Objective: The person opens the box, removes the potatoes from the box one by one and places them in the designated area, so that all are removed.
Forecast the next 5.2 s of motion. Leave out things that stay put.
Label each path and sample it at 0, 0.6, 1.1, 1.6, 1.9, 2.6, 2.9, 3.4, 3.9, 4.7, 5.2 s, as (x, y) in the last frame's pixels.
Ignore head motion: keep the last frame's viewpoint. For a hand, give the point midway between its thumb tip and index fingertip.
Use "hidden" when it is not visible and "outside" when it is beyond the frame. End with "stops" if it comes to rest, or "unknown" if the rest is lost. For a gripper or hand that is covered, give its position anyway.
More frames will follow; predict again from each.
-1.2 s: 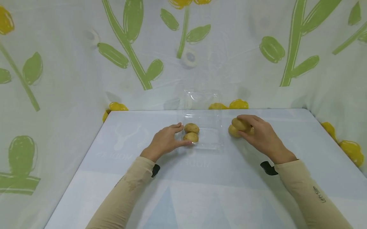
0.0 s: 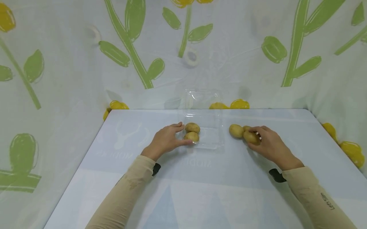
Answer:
brownish oval potato: (193, 128) (193, 128) (193, 128) (193, 128) (193, 128) (193, 128) (193, 128) (193, 128) (192, 128) (202, 131) (204, 133)
right hand: (249, 139) (248, 141) (247, 134) (240, 128) (228, 125) (201, 129) (196, 127) (190, 126) (187, 126) (196, 131) (200, 135)

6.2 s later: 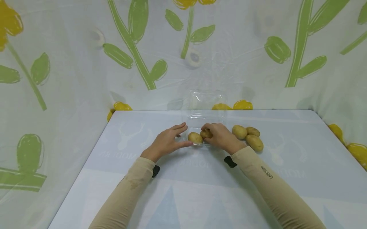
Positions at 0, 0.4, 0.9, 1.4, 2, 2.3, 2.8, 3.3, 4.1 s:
brownish oval potato: (207, 134) (208, 131) (214, 130) (224, 129) (249, 128) (260, 128) (268, 133) (271, 138) (267, 139)
right hand: (202, 136) (204, 132) (209, 132) (219, 130) (246, 128) (255, 128) (265, 131) (267, 137) (263, 139)

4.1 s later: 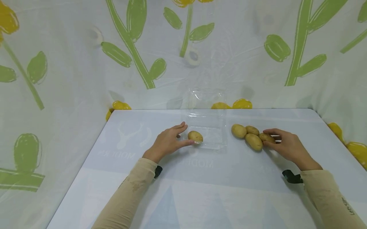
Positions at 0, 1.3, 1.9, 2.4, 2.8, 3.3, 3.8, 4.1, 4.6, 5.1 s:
yellow oval potato: (196, 137) (196, 137) (196, 137) (194, 136) (194, 137) (198, 135) (199, 134) (199, 134) (200, 132) (204, 126)
right hand: (263, 138) (240, 125) (205, 130) (193, 132) (190, 134) (193, 133) (193, 133) (194, 132) (195, 131) (199, 125)

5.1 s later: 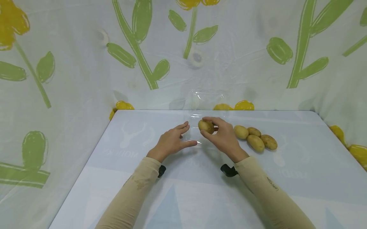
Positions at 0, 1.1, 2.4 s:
yellow oval potato: (206, 127) (243, 134) (275, 151)
right hand: (201, 126) (239, 135) (270, 150)

